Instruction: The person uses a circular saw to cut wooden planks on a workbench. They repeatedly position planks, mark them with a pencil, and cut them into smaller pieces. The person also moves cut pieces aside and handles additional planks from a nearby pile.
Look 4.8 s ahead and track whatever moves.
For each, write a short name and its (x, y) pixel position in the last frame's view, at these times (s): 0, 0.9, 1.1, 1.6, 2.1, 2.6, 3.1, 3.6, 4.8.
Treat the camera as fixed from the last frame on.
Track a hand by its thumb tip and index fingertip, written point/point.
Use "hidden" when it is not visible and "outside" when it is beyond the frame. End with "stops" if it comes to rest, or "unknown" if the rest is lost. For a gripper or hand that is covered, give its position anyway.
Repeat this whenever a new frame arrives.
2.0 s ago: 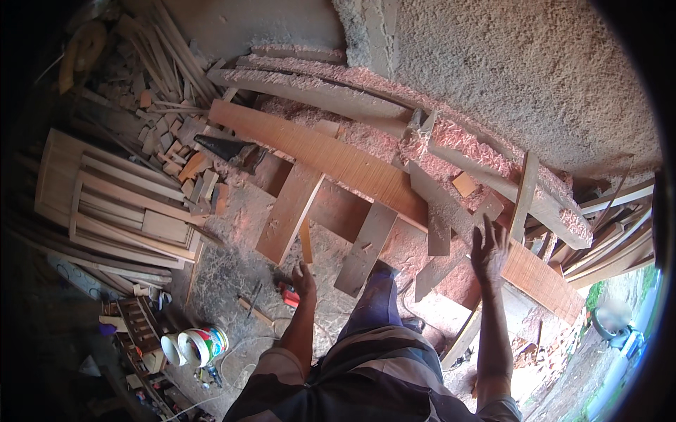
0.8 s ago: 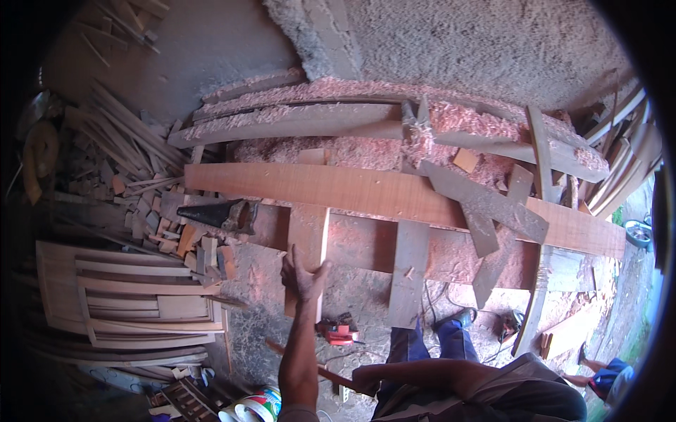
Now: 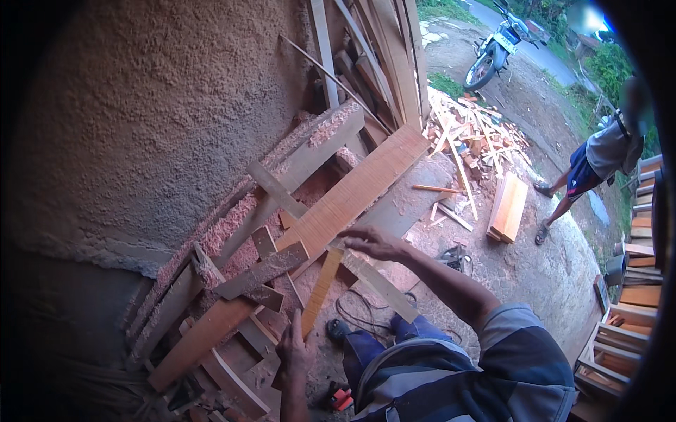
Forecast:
thin orange wooden strip: (319, 295) (371, 171) (378, 170) (386, 172) (383, 179) (384, 180) (381, 179) (369, 185) (368, 185)
orange carpenter's pencil: (435, 189) (435, 183) (439, 145) (426, 131) (429, 135) (428, 135) (427, 134) (370, 171) (334, 233)
left hand: (315, 332)/(298, 313) (350, 206)/(342, 193) (358, 198)/(353, 186) (367, 194)/(361, 181) (362, 204)/(357, 193) (362, 205)/(357, 193) (362, 205)/(358, 193) (367, 200)/(359, 187) (371, 197)/(364, 186)
right hand: (348, 243)/(340, 237) (432, 192)/(432, 189) (429, 153)/(434, 151) (417, 140)/(419, 135) (417, 141)/(419, 140) (417, 141)/(419, 140) (419, 142)/(421, 142) (365, 162)/(360, 168) (341, 236)/(341, 231)

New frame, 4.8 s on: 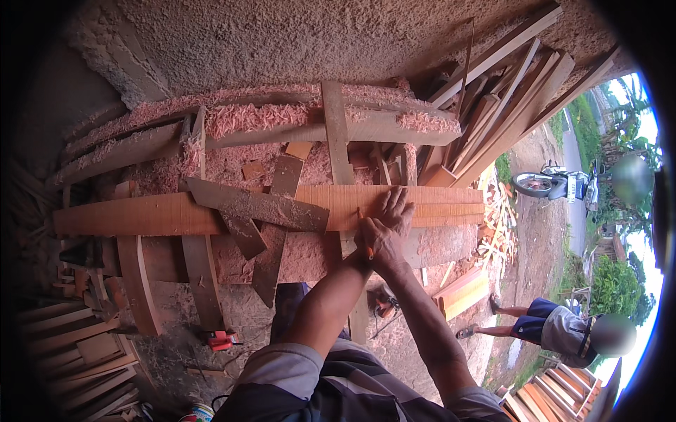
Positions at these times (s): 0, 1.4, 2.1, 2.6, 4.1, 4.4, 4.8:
thin orange wooden strip: (423, 214) (440, 249) (454, 253) stops
wooden cross-shaped saw guide jig: (260, 209) (260, 209) (290, 193) (446, 225) (335, 221) stops
orange carpenter's pencil: (365, 234) (437, 253) (375, 238) (451, 290) (355, 266) stops
left hand: (407, 219)/(409, 204) (222, 227)/(203, 220) (258, 220)/(261, 214) (241, 147)/(249, 129) (316, 224)/(316, 178) stops
right hand: (360, 235)/(364, 231) (428, 246)/(422, 256) (367, 239)/(362, 232) (437, 276)/(430, 287) (345, 263)/(339, 273) (351, 261)/(342, 273) (351, 260)/(340, 272)

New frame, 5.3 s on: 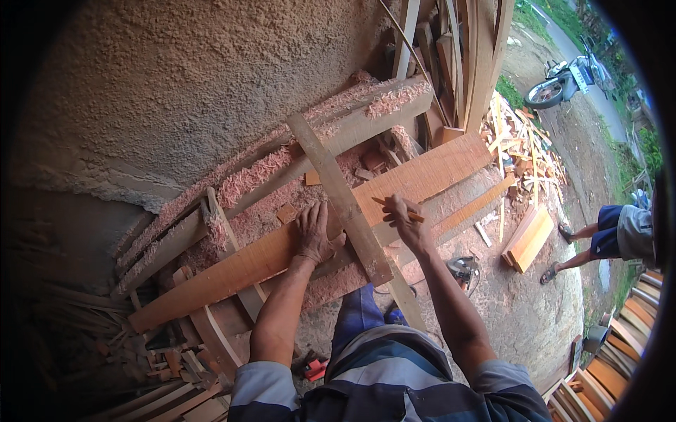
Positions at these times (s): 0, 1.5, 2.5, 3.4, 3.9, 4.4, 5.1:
long reddish wooden plank: (325, 225) (325, 225) (325, 225) (317, 219) (307, 226) stops
wooden cross-shaped saw guide jig: (356, 230) (356, 230) (349, 225) (342, 222) (336, 227) (332, 223) (330, 223)
orange carpenter's pencil: (401, 210) (383, 227) (383, 258) (381, 261) (375, 260) (368, 259) (367, 259)
left hand: (347, 236)/(323, 200) (345, 238)/(321, 203) (338, 236)/(320, 198) (295, 218)/(284, 228) (308, 211)/(296, 210) (322, 248)/(302, 207) unknown
right hand: (396, 198)/(386, 205) (374, 222)/(378, 229) (375, 256)/(373, 261) (372, 258)/(370, 264) (367, 260)/(367, 265) (357, 257)/(358, 261) (356, 257)/(357, 263)

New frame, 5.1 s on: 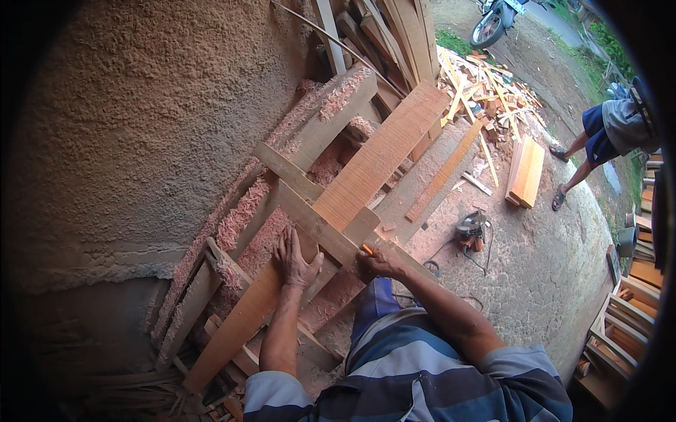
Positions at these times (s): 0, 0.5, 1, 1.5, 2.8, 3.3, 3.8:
orange carpenter's pencil: (368, 250) (367, 250) (368, 250) (366, 250) (441, 160) stops
right hand: (358, 253)/(362, 258) (358, 253)/(361, 257) (357, 254)/(361, 260) (356, 255)/(360, 257) (446, 221)/(447, 207) (447, 262)/(448, 261) (461, 245)/(461, 240)

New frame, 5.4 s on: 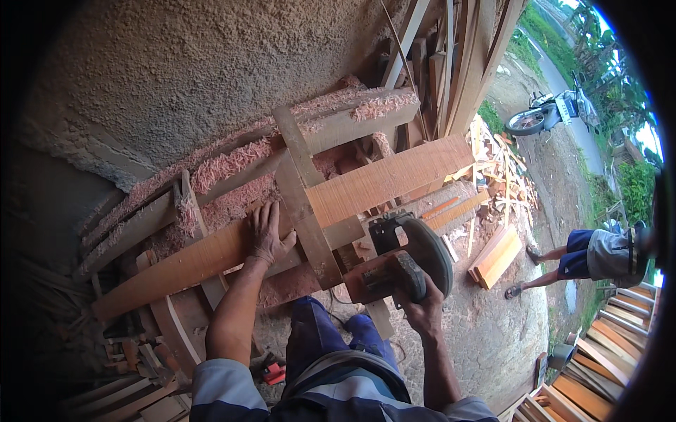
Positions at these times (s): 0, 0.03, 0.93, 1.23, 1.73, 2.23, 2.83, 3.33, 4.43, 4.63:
handheld circular saw: (404, 264) (401, 263) (357, 260) (347, 257) (348, 255) (347, 252) (336, 230) (329, 213) (303, 135) (354, 112)
right hand: (399, 291)/(408, 269) (397, 291)/(407, 268) (359, 294)/(370, 271) (352, 295)/(361, 281) (353, 297)/(360, 283) (353, 295)/(363, 285) (344, 273)/(353, 262) (336, 253)/(345, 242) (310, 156)/(315, 141) (357, 149)/(367, 131)

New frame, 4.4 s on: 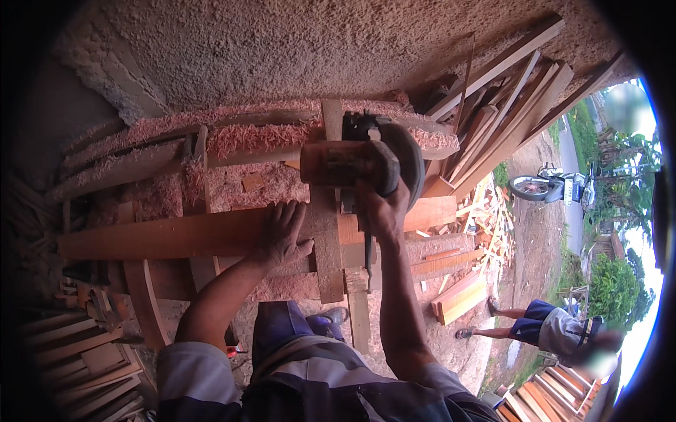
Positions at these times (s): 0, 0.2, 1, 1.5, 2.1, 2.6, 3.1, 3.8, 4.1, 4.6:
handheld circular saw: (368, 161) (429, 166) (457, 363) (448, 370) (434, 340) (415, 324) (401, 316) (390, 312) stops
left hand: (308, 242)/(302, 203) (306, 241)/(301, 203) (281, 220)/(276, 183) (268, 207)/(266, 173) (258, 202)/(258, 171) unknown
right hand: (364, 183)/(371, 167) (423, 208)/(435, 192) (447, 373)/(456, 359) (419, 365)/(443, 357) (400, 342)/(406, 329) (384, 324)/(390, 316) (371, 311)/(373, 307) (354, 309)/(356, 307) (342, 326)/(346, 320) (330, 381)/(332, 377)

